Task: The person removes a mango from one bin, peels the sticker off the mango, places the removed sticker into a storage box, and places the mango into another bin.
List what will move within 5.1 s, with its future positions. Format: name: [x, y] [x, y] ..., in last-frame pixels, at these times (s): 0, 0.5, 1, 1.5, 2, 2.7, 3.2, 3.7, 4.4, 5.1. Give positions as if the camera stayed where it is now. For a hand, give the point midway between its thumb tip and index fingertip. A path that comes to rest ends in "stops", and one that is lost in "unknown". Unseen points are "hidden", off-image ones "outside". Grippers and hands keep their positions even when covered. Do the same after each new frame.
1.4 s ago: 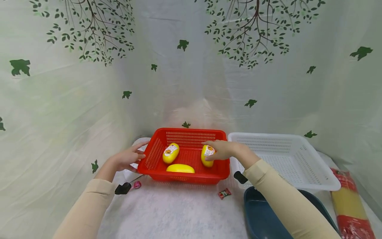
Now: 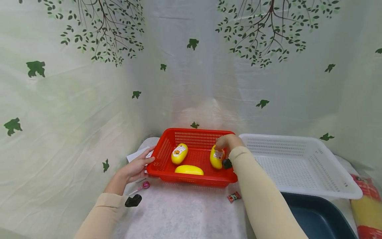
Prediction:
yellow mango: [217, 157] [216, 157] [213, 156] [211, 153] [210, 147] [219, 154] [221, 172] [219, 193] [215, 223] [210, 225]
white printed sticker: [218, 154] [217, 153] [212, 153] [209, 149] [209, 143] [218, 151] [221, 169] [220, 188] [214, 218] [209, 220]
right hand: [211, 145] [212, 148] [205, 148] [202, 144] [201, 138] [210, 144] [211, 160] [208, 179] [203, 208] [200, 211]

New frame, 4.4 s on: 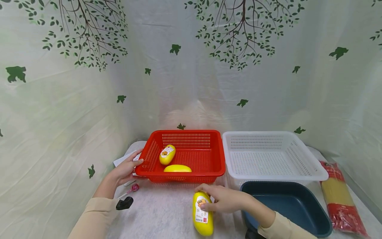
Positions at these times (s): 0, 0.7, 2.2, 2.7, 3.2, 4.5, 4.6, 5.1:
left hand: [139, 155] [139, 154] [133, 176] [169, 195] [191, 205] [194, 205] stops
right hand: [192, 202] [189, 206] [201, 201] [198, 204] stops

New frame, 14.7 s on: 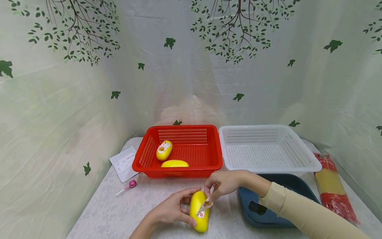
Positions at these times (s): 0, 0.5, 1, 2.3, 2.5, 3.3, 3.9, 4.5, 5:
white printed sticker: [205, 206] [206, 205] [214, 198] [256, 201] [258, 201] [260, 201] stops
right hand: [205, 201] [206, 198] [215, 193] [254, 198] [254, 198] [256, 198] stops

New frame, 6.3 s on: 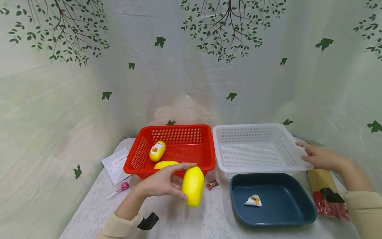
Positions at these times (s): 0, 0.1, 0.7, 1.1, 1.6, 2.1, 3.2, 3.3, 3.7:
yellow mango: [193, 187] [193, 182] [196, 158] [204, 145] [216, 130] [224, 128] [237, 147] [237, 148] [235, 151]
left hand: [187, 180] [187, 175] [191, 153] [199, 141] [212, 125] [221, 124] [234, 142] [234, 143] [231, 145]

